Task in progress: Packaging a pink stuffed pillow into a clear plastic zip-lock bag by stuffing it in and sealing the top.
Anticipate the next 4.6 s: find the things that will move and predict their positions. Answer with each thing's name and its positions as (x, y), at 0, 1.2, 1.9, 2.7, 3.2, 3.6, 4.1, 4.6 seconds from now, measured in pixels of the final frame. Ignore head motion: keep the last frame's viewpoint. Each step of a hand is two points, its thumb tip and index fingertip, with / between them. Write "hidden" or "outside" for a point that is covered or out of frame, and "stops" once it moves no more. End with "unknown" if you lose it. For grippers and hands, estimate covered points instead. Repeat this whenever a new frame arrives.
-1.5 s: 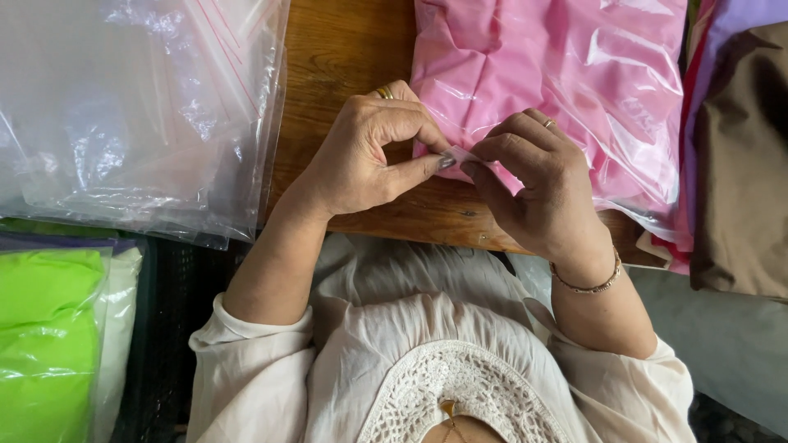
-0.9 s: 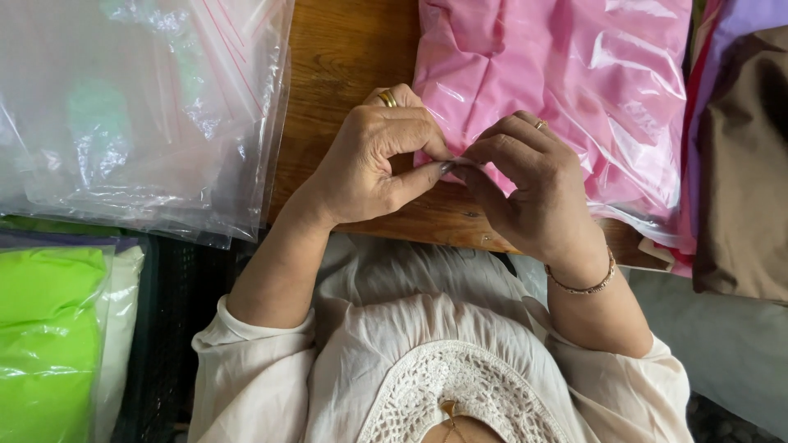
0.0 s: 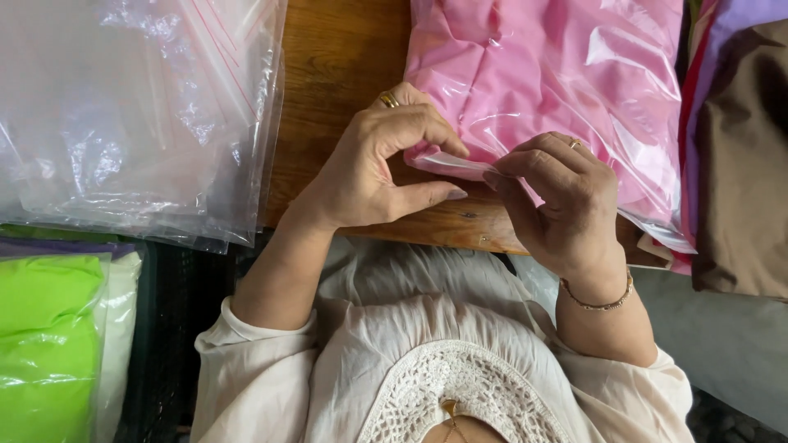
left hand: (470, 193)/(460, 163) (494, 187)/(481, 180) (493, 188)/(484, 171) (483, 153)/(474, 155) (472, 147)/(464, 145) (473, 157)/(459, 152) (469, 155)/(455, 151) (443, 143)/(424, 143)
right hand: (492, 166)/(497, 176) (493, 176)/(494, 176) (510, 177)/(521, 184) (523, 182)/(526, 183) (536, 186)/(542, 189) (544, 182)/(547, 188) (558, 186)/(562, 190) (561, 182)/(567, 187)

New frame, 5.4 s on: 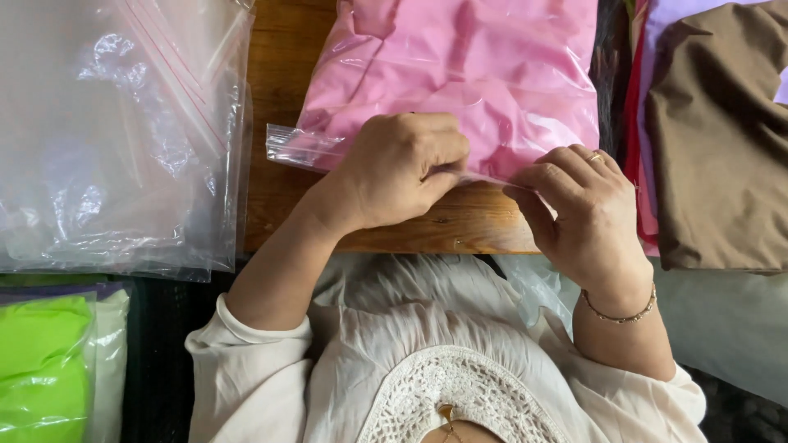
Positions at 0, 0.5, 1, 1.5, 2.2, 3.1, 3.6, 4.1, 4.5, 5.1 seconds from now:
pink pillow in clear zip-lock bag: (458, 69) (448, 76) (439, 80) (428, 79) (417, 75) (392, 90) (393, 96) (486, 151) (485, 150) (490, 146)
left hand: (456, 170)/(441, 181) (456, 173)/(443, 190) (479, 216)/(464, 211) (439, 188)/(421, 196) (468, 207)/(473, 189) (477, 264)/(461, 219) (387, 214)/(410, 174) (433, 178)/(415, 120) (451, 178)/(436, 100) (455, 32)/outside
right hand: (508, 178)/(520, 187) (509, 196)/(518, 201) (483, 208)/(495, 209) (518, 209)/(526, 208) (512, 212)/(523, 216) (553, 107)/(553, 97) (535, 58)/(546, 58) (581, 208)/(609, 149) (490, 195)/(524, 121) (458, 56)/(479, 0)

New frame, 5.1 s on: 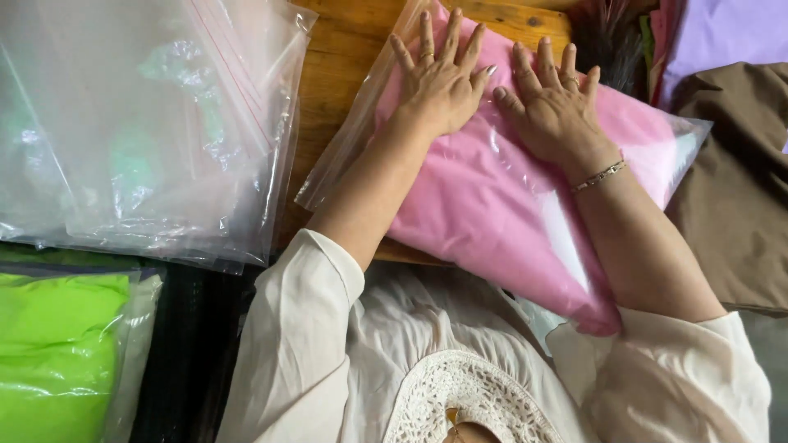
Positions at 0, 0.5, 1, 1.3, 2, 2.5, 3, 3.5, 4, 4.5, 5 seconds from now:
pink pillow in clear zip-lock bag: (517, 170) (518, 171) (500, 171) (513, 158) (503, 113) (473, 103) (482, 118) (483, 119) (483, 119) (483, 119) (475, 146)
dark feather duster: (609, 55) (609, 55) (609, 55) (609, 55) (609, 55) (626, 108) (516, 101) (454, 133) (432, 136) (490, 133) (593, 169)
left hand: (493, 66)/(482, 21) (494, 57)/(470, 17) (485, 258)/(538, 196) (466, 196)/(467, 200) (412, 106)/(415, 30) (470, 168)/(456, 105) (467, 179)/(446, 129) (433, 143)/(411, 57) (421, 140)/(402, 55) (466, 143)/(440, 82) (452, 218)/(435, 136)
right hand: (497, 86)/(517, 40) (492, 97)/(516, 51) (519, 96)/(569, 91) (552, 98)/(604, 112) (634, 98)/(606, 116) (630, 160)/(635, 140) (549, 204)/(553, 148) (511, 214)/(509, 172) (478, 223)/(474, 182) (539, 226)/(543, 186) (569, 182)/(588, 211)

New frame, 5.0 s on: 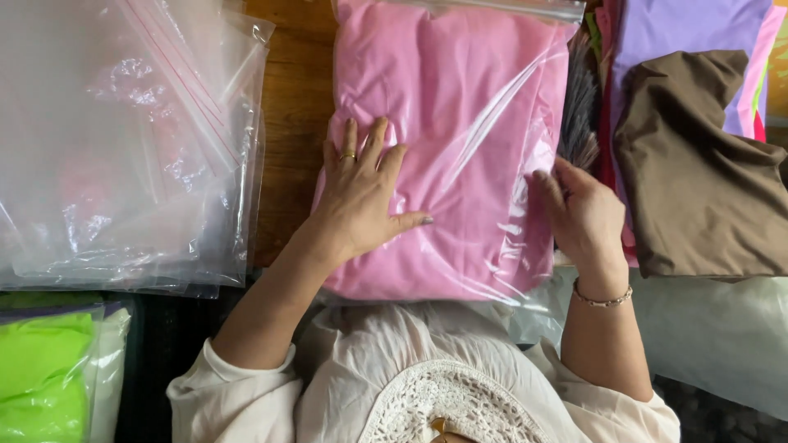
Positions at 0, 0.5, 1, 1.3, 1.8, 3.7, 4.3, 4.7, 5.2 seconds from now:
pink pillow in clear zip-lock bag: (446, 148) (436, 187) (433, 178) (434, 178) (412, 171) (430, 168) (432, 168) (425, 172) (424, 187)
dark feather duster: (580, 117) (580, 117) (580, 117) (580, 117) (580, 117) (580, 117) (580, 117) (580, 117) (557, 137)
left hand: (429, 220)/(405, 140) (513, 128)/(482, 117) (517, 168)/(516, 103) (518, 170)/(518, 106) (509, 34)/(527, 3) unknown
right hand: (538, 175)/(558, 202) (591, 66)/(603, 115) (554, 43)/(556, 46) (564, 35)/(562, 44) (539, 24)/(533, 31) (606, 34)/(614, 54) (599, 36)/(604, 52) (586, 49)/(587, 56) (585, 157)/(584, 142)

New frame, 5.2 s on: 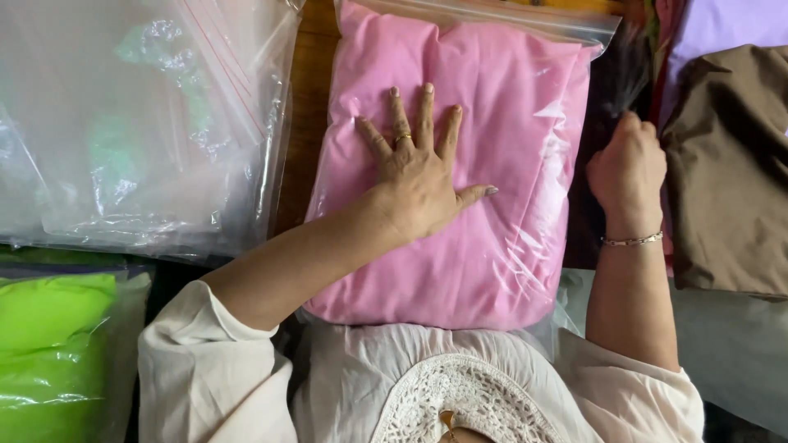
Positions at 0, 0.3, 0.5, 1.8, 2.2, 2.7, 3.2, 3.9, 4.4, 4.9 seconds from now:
pink pillow in clear zip-lock bag: (453, 170) (450, 134) (470, 134) (463, 117) (476, 117) stops
dark feather duster: (609, 123) (581, 102) (506, 108) (416, 168) (467, 61) (562, 83) (508, 109) (431, 112) (540, 63) (572, 79)
left hand: (495, 183)/(457, 101) (494, 111)/(468, 58) (446, 124)/(439, 84) (460, 274)/(471, 198) (471, 270)/(466, 177) (420, 264)/(392, 148) (438, 247)/(415, 134) (456, 243)/(418, 137) (458, 235)/(431, 133) (465, 230)/(426, 131)
right hand: (625, 151)/(625, 134) (585, 156)/(591, 102) (528, 183)/(534, 141) (472, 158)/(448, 140) (540, 118)/(520, 82) (596, 146)/(589, 122) (559, 182)/(543, 146) (503, 153)/(485, 116) (577, 127)/(567, 126) (596, 156)/(586, 146)

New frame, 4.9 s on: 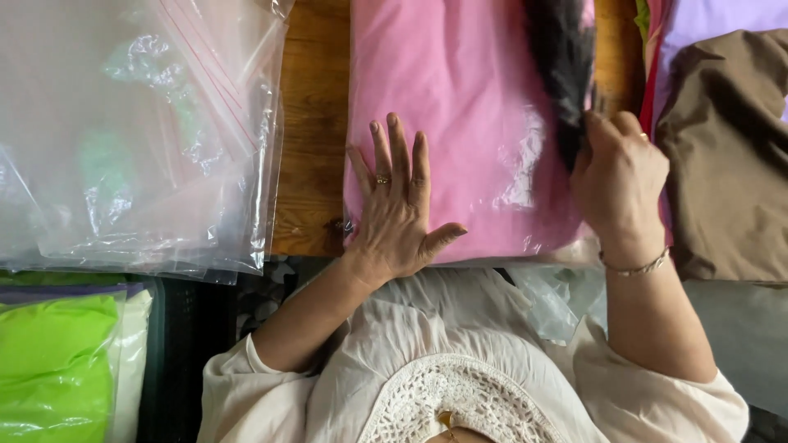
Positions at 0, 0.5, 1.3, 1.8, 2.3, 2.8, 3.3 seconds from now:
dark feather duster: (564, 74) (581, 53) (560, 103) (627, 96) stops
left hand: (463, 232)/(418, 135) (472, 224)/(437, 136) (475, 178)/(437, 126) (478, 129)/(446, 67) (470, 57)/(439, 0) (401, 21)/(355, 42) outside/(379, 9)
right hand: (592, 149)/(582, 140) (611, 106)/(602, 98) (575, 165)/(575, 137) (627, 124)/(631, 119) (538, 123)/(568, 78) (571, 148)/(604, 195) (571, 175)/(613, 134)

